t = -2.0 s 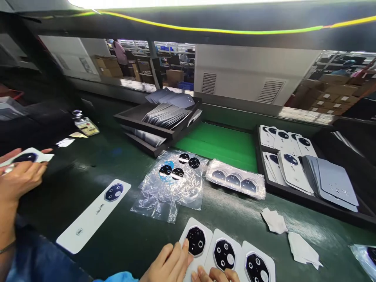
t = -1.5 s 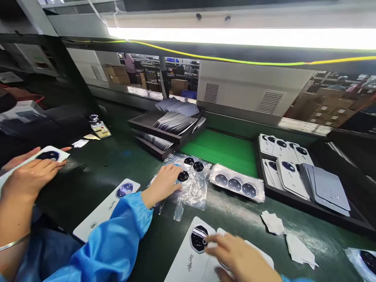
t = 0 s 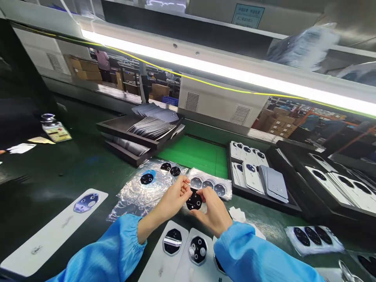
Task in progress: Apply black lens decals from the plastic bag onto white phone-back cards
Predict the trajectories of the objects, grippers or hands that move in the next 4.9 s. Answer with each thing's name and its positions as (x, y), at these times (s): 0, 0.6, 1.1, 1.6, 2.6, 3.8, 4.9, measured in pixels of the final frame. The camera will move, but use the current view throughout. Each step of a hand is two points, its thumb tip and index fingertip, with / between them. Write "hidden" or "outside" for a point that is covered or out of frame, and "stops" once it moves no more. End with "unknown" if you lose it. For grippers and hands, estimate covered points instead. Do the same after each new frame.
black round lens decal: (194, 201) (224, 232) (226, 234) (226, 232) (203, 246) (198, 248) (197, 248)
left hand: (191, 190)/(190, 184) (188, 242)/(195, 243) (198, 267)/(193, 242) outside/(191, 267) (193, 260)/(192, 244) stops
right hand: (192, 211)/(194, 198) (226, 241)/(225, 228) (225, 241)/(226, 228) (226, 237)/(227, 225) (208, 259)/(202, 236) (201, 262)/(197, 241) (195, 265)/(198, 237)

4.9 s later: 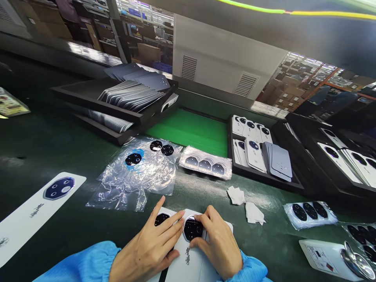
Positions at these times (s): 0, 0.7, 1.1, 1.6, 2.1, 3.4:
right hand: (192, 242)/(195, 219) (200, 240)/(192, 218) (198, 233)/(192, 217) (195, 232)/(194, 219) (197, 230)/(194, 219) (204, 250)/(195, 234)

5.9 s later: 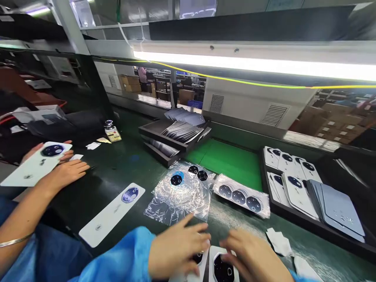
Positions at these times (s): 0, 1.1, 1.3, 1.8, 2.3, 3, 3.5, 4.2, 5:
black round lens decal: (176, 180) (174, 178) (180, 175) (290, 275) outside outside outside outside outside
left hand: (201, 258)/(205, 244) (175, 184)/(175, 170) (173, 186)/(176, 171) outside/(222, 272) outside outside/(265, 276) outside/(261, 276) outside/(263, 273) outside
right hand: (214, 232)/(213, 235) (172, 179)/(175, 172) (178, 178)/(182, 171) outside/(282, 258) outside outside outside outside outside

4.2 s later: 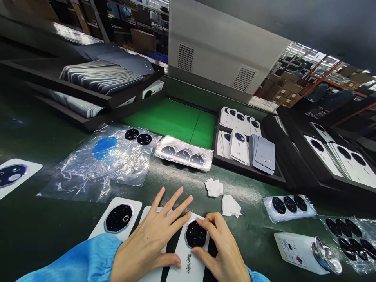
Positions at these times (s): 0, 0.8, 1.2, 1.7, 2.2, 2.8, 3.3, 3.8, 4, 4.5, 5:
left hand: (179, 258)/(193, 214) (173, 266)/(188, 225) (182, 267)/(191, 228) (190, 271)/(189, 231) (189, 268)/(191, 232) (190, 270)/(190, 234) (192, 257)/(198, 247) (197, 253)/(205, 247) (204, 253)/(210, 234) (201, 245)/(195, 223) (195, 248)/(194, 227)
right hand: (200, 244)/(196, 222) (197, 245)/(191, 223) (199, 244)/(194, 223) (208, 245)/(199, 228) (217, 242)/(209, 227) (203, 256)/(197, 241) (208, 262)/(199, 243) (207, 280)/(195, 269) (208, 278)/(195, 269) (208, 278)/(194, 268) (207, 244)/(200, 222)

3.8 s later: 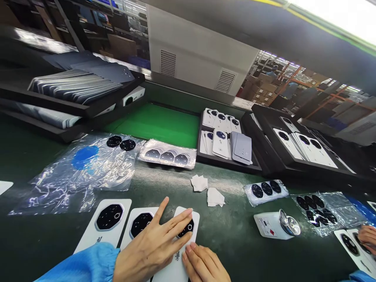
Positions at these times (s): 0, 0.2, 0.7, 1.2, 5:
white phone-back card: (104, 228) (104, 228) (104, 228) (104, 228) (99, 235)
left hand: (183, 241)/(190, 235) (190, 241)/(195, 224) (186, 233)/(182, 216) (180, 236)/(180, 219) (96, 226)/(107, 178)
right hand: (192, 261)/(183, 256) (193, 259)/(183, 256) (192, 259)/(182, 256) (190, 230)/(185, 213) unknown

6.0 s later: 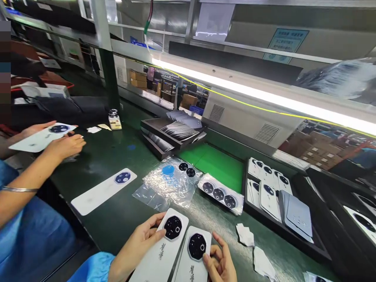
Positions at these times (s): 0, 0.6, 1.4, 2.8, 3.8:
white phone-back card: (162, 249) (175, 257) (177, 257) (179, 256) (191, 268)
white phone-back card: (193, 260) (198, 264) (199, 265) (199, 265) hidden
left hand: (169, 228)/(172, 216) (175, 233)/(179, 224) (180, 236)/(181, 228) (184, 237)/(183, 229) (184, 253)/(186, 231)
right hand: (209, 250)/(212, 234) (207, 248)/(211, 236) (205, 248)/(209, 238) (203, 253)/(203, 240) (209, 250)/(206, 237)

